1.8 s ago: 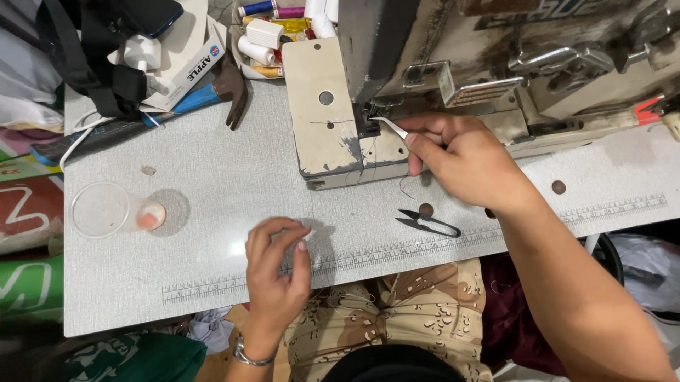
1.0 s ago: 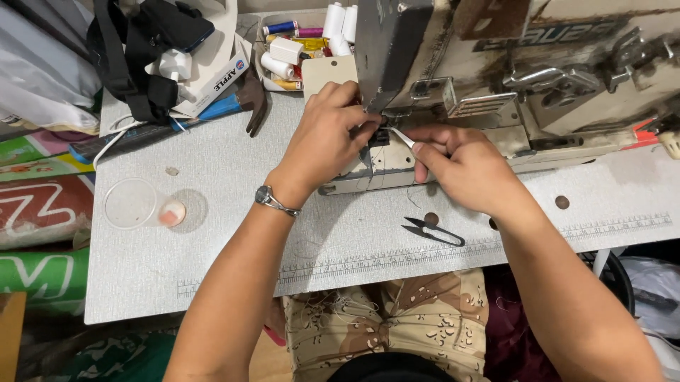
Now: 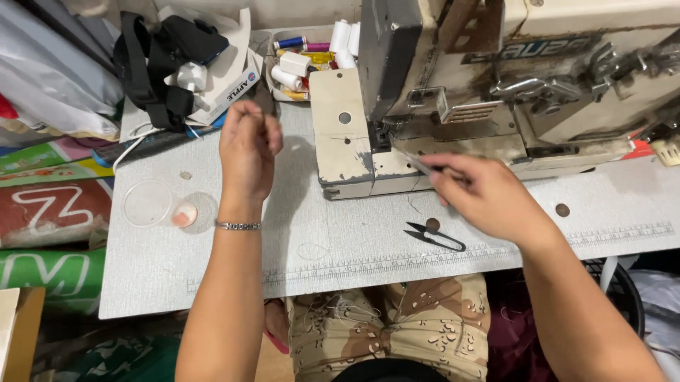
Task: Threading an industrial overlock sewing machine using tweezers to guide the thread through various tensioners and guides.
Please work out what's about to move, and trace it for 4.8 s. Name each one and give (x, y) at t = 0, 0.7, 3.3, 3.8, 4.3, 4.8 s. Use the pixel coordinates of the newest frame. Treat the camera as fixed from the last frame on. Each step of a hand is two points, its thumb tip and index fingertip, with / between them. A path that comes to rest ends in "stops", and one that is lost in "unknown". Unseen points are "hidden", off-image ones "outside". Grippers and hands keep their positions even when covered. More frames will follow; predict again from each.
curved metal tweezers: (421, 166) (457, 202) (431, 204) (478, 204) (481, 216) (530, 227)
left hand: (261, 117)/(258, 110) (274, 156)/(277, 140) unknown
right hand: (437, 185)/(420, 173) (434, 208)/(431, 205) (429, 202)/(419, 222) (467, 214)/(460, 214) (470, 221)/(467, 210) (506, 231)/(496, 228)

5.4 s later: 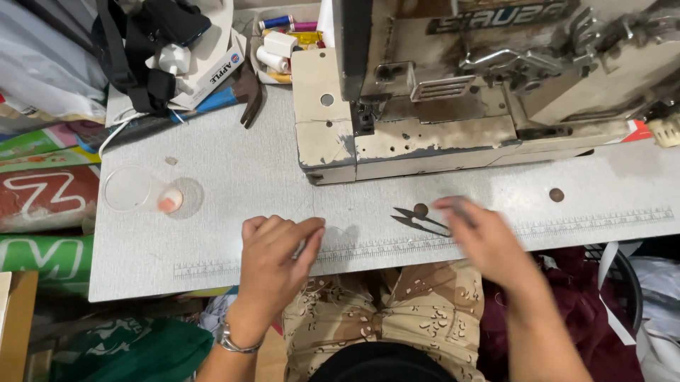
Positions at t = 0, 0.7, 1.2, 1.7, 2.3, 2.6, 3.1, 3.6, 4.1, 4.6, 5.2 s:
curved metal tweezers: (462, 213) (411, 238) (369, 243) (368, 243) (419, 166) (392, 140) (387, 128) stops
thin dark thread: hidden (356, 208) (341, 217) (354, 211) (375, 200) (378, 164) (369, 156) stops
left hand: (325, 235)/(325, 228) (341, 235)/(350, 232) (340, 233)/(351, 226) (344, 235)/(351, 228) (297, 228)/(300, 212) (295, 226)/(304, 218) (300, 227)/(308, 220) stops
right hand: (449, 218)/(435, 206) (408, 247)/(381, 239) (370, 259)/(367, 239) (367, 253)/(362, 240) (423, 176)/(416, 177) (403, 154)/(396, 162) (392, 131)/(402, 165) (395, 130)/(399, 156) (396, 129)/(407, 166) (396, 130)/(406, 167) (394, 130)/(399, 161)

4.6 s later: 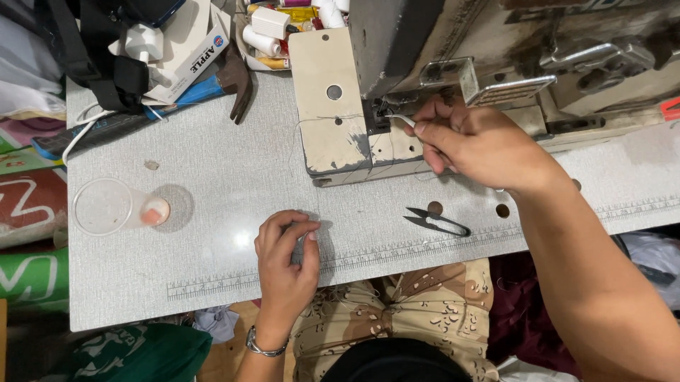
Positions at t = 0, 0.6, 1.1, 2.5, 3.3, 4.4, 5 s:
right hand: (419, 126)/(433, 168) (417, 126)/(425, 162) (420, 126)/(421, 157) (419, 128)/(419, 156) (418, 128)/(421, 158) (417, 124)/(415, 152) (424, 122)/(428, 163)

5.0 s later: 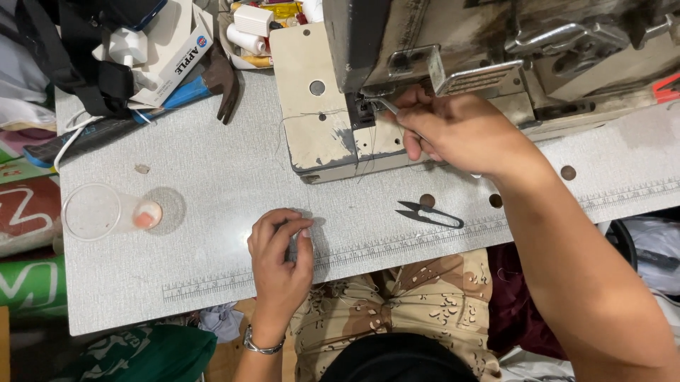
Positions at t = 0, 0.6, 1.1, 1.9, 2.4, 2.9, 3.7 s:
curved metal tweezers: (393, 109) (405, 119) (450, 236) (418, 284) (412, 281) (418, 273) (414, 127)
thin dark thread: (372, 150) (386, 162) (386, 162) (386, 162) (394, 157) (381, 162) (361, 170)
left hand: (305, 234)/(312, 225) (304, 234)/(312, 225) (307, 234)/(316, 227) (340, 224)/(346, 210) (379, 152)/(383, 153) (386, 186)/(379, 187) (364, 183)/(379, 163)
right hand: (406, 113)/(412, 154) (418, 124)/(418, 154) (451, 247)/(438, 252) (419, 289)/(417, 289) (417, 287)/(415, 285) (422, 279)/(419, 278) (409, 138)/(422, 127)

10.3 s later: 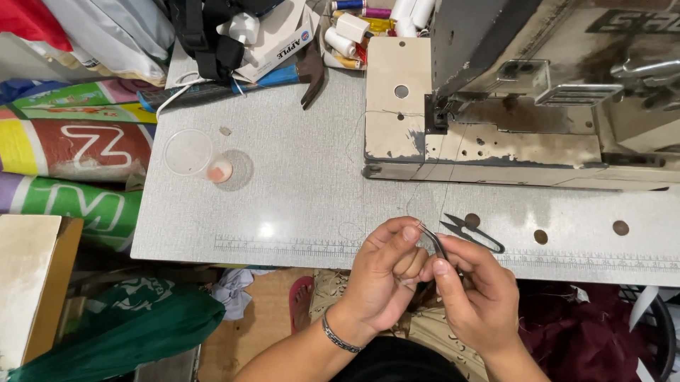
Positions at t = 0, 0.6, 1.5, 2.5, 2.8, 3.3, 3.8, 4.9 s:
curved metal tweezers: (437, 245) (468, 236) (479, 131) (479, 131) (480, 131) (480, 131) (479, 130) hidden
thin dark thread: (415, 196) (444, 205) (432, 183) (434, 184) (435, 183) (434, 183) (433, 184) hidden
left hand: (416, 230)/(420, 228) (414, 244)/(425, 220) (354, 230)/(360, 226) stops
right hand: (439, 267)/(442, 240) (467, 253)/(464, 226) (491, 136)/(481, 159) (491, 137)/(494, 176) (490, 135)/(487, 163) (491, 135)/(494, 173) (493, 136)/(494, 173) unknown

